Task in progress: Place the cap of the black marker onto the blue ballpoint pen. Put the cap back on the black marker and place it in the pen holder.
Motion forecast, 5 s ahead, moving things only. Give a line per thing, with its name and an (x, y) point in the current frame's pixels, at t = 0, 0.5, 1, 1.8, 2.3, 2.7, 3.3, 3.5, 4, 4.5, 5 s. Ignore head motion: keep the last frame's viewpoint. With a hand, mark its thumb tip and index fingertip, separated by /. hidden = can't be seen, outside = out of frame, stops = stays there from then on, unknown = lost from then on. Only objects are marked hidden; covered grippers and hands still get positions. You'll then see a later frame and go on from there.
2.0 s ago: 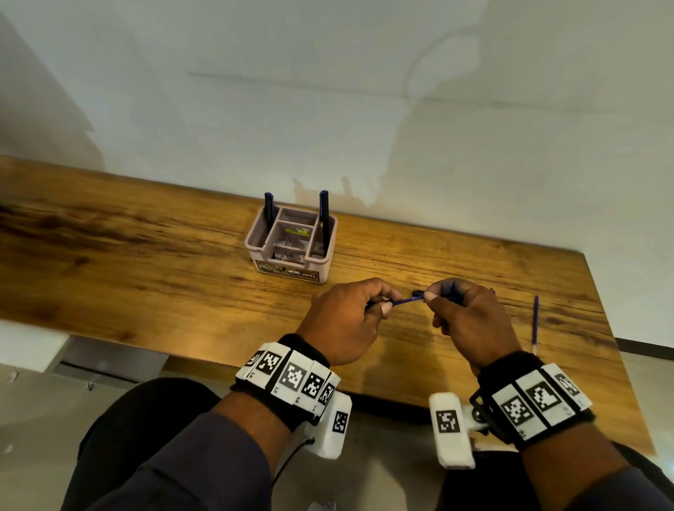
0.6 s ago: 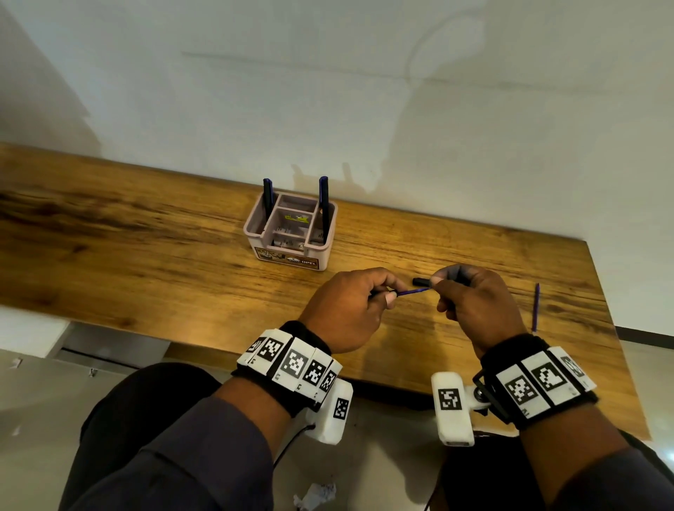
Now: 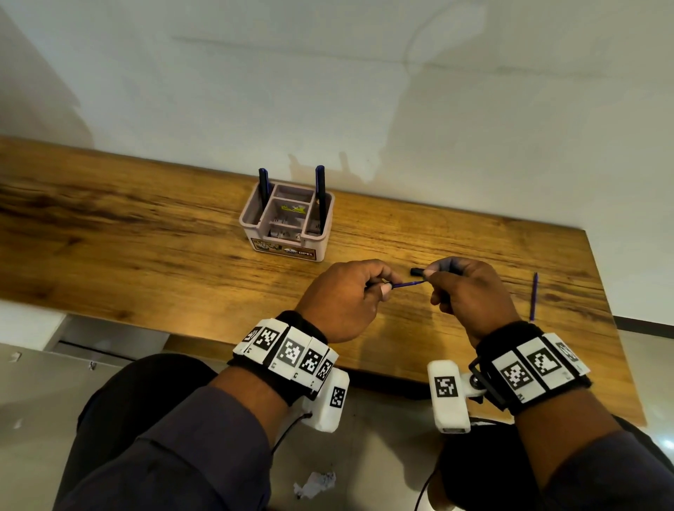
dark pen barrel: (379, 284) (379, 286) (382, 287) (376, 277) (376, 283) (379, 282) (375, 282) (377, 282) (382, 288) (374, 283) (361, 267)
black pen cap: (418, 272) (418, 272) (418, 272) (418, 272) (418, 272) (418, 272) (418, 272) (418, 272) (418, 272) (422, 271) (410, 259)
blue-tipped pen grip section: hidden hidden (419, 279) (408, 278) (409, 283) (411, 280) (400, 278) (404, 280) (414, 286) (404, 280) (391, 263)
left hand: (388, 284)/(402, 282) (387, 287)/(402, 283) (396, 288)/(403, 263) (390, 278)/(388, 272) (392, 282)/(389, 277) (391, 281)/(389, 277) (388, 281)/(380, 279) (390, 277)/(381, 279) (392, 286)/(383, 283) (385, 279)/(376, 276) (372, 263)/(363, 261)
right hand: (427, 272)/(424, 277) (420, 278)/(417, 283) (400, 275)/(415, 277) (417, 271)/(419, 285) (418, 265)/(421, 288) (423, 256)/(420, 293) (408, 266)/(410, 288) (409, 262)/(413, 297) (434, 287)/(436, 260) (423, 281)/(428, 277) (417, 257)/(415, 255)

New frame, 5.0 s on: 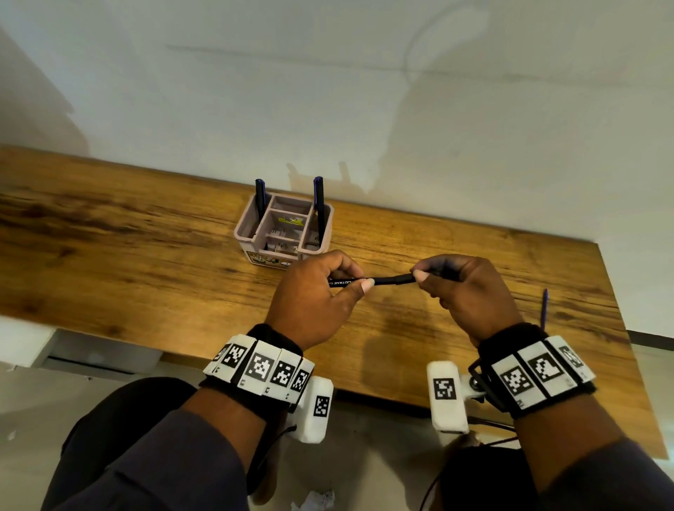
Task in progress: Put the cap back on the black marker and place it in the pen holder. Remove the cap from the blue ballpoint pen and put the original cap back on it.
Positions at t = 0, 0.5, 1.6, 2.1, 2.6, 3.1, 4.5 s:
dark pen barrel: (360, 281) (370, 282) (256, 200) stops
black pen cap: (410, 278) (386, 278) (243, 186) (260, 188) stops
second dark pen barrel: (319, 211) (319, 211) hidden (315, 221) (365, 241) (426, 285) (408, 286)
second black pen cap: (318, 188) (318, 188) hidden (321, 195) (400, 226) (457, 285) (437, 302)
left hand: (370, 280)/(361, 278) (367, 276)/(361, 276) (231, 189)/(231, 189) (261, 197)/(255, 191) (373, 246)/(362, 225) (439, 281)/(442, 280) (426, 289)/(434, 283)
right hand: (417, 274)/(415, 273) (393, 272)/(388, 275) (262, 179)/(265, 152) (326, 200)/(321, 192) (405, 225)/(407, 215) (455, 283)/(454, 283) (441, 272)/(438, 304)

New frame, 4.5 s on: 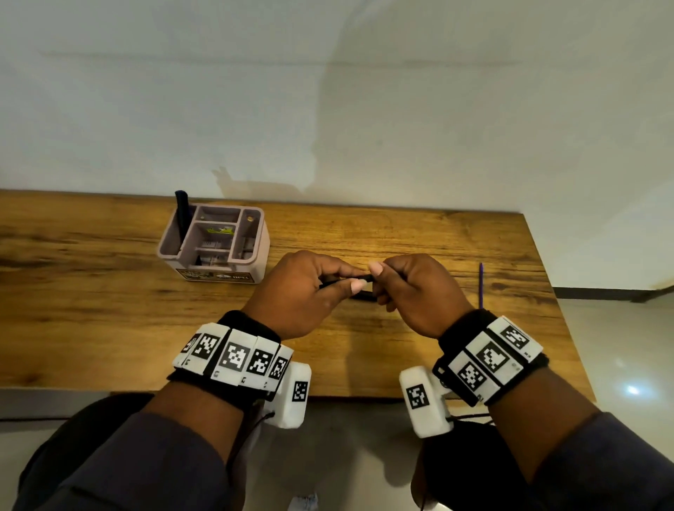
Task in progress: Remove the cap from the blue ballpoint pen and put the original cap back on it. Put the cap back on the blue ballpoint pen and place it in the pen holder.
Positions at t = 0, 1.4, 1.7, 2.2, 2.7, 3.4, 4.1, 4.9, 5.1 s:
second dark pen barrel: (341, 280) (338, 284) (332, 285) (320, 271) (321, 271) (324, 271) (376, 276) stops
second blue-tipped pen grip section: (366, 278) (372, 278) (374, 278) (393, 261) (358, 302) (365, 302) (372, 303) stops
clear refill with blue tip: hidden hidden (352, 281) (354, 264) (354, 260) (356, 261) (460, 254) (444, 297) (444, 297)
left hand: (359, 281)/(367, 274) (356, 286)/(363, 277) (355, 285)/(363, 269) (341, 266)/(348, 267) (343, 265)/(348, 259) (348, 265)/(352, 261) (401, 275)/(402, 232) (402, 282)/(403, 265) (400, 282)/(395, 276)
right hand: (371, 262)/(374, 293) (365, 283)/(365, 271) (368, 286)/(362, 269) (393, 261)/(390, 250) (363, 306)/(361, 294) (355, 294)/(367, 292) (465, 246)/(461, 250) (472, 285)/(469, 295) (480, 299)/(495, 304)

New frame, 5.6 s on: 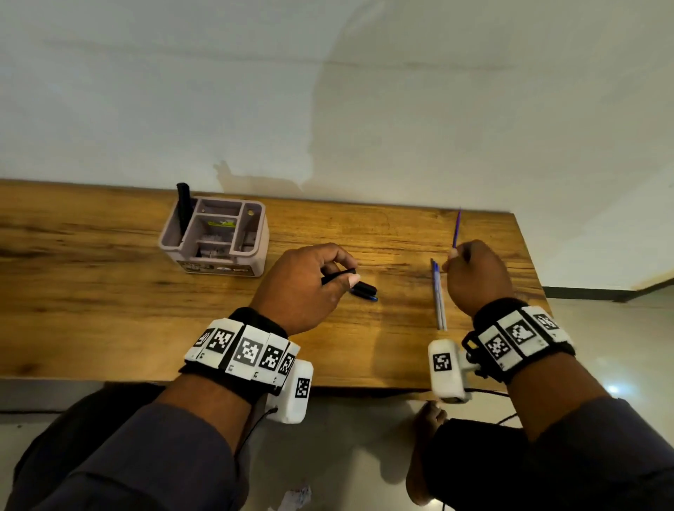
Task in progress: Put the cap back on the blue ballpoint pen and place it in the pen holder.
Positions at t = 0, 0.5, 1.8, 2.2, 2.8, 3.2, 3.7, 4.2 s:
second dark pen barrel: (337, 275) (310, 278) (314, 274) (310, 274) (313, 274) (313, 275) stops
second blue-tipped pen grip section: (364, 295) (364, 295) (359, 296) (372, 252) (381, 247) (378, 255) (370, 260) (344, 274)
full blue ink refill: (456, 237) (340, 233) (326, 254) (329, 252) (341, 251) (338, 249) (335, 254) hidden
left hand: (359, 276)/(357, 270) (333, 278)/(333, 268) (330, 270)/(339, 262) (327, 269)/(336, 262) (330, 269)/(339, 261) (331, 270)/(339, 263) (336, 275)/(344, 260) (336, 281)/(344, 247)
right hand: (455, 251)/(452, 256) (361, 240)/(397, 194) (358, 296)/(360, 290) (370, 257)/(372, 258) (382, 242)/(375, 242) (378, 250)/(370, 252) (367, 256)/(360, 259) (345, 261)/(353, 271)

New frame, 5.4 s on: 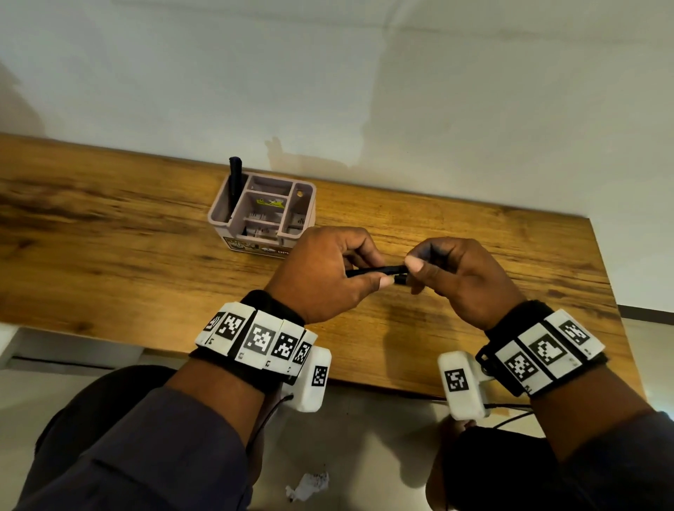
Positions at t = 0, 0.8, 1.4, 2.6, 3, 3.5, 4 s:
second dark pen barrel: (364, 272) (368, 270) (366, 263) (367, 269) (359, 246) (234, 139) (196, 159)
second black pen cap: (401, 279) (401, 279) (412, 267) (405, 264) (393, 234) (279, 102) (209, 132)
left hand: (388, 280)/(379, 269) (387, 279)/(377, 270) (381, 271)/(372, 262) (384, 277)/(378, 269) (379, 253)/(380, 246) (259, 161)/(245, 149) (181, 168)/(167, 150)
right hand: (408, 257)/(408, 276) (408, 253)/(413, 273) (409, 272)/(411, 263) (394, 265)/(393, 263) (402, 231)/(410, 219) (304, 106)/(307, 85) (222, 138)/(222, 120)

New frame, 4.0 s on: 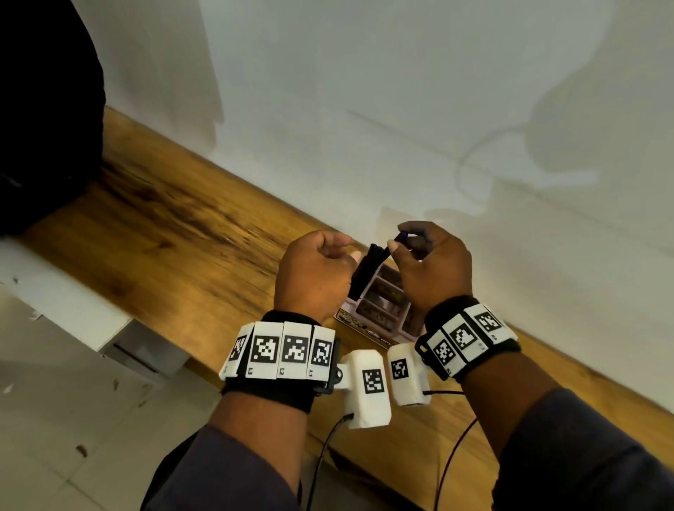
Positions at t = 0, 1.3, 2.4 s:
second dark pen barrel: (380, 258) (373, 255) (402, 288)
second black pen cap: (398, 240) (373, 250) (409, 276)
left hand: (355, 255)/(353, 238) (366, 256)/(366, 245) (554, 378)/(535, 366)
right hand: (393, 240)/(398, 225) (368, 263)/(372, 230) (579, 397)/(582, 400)

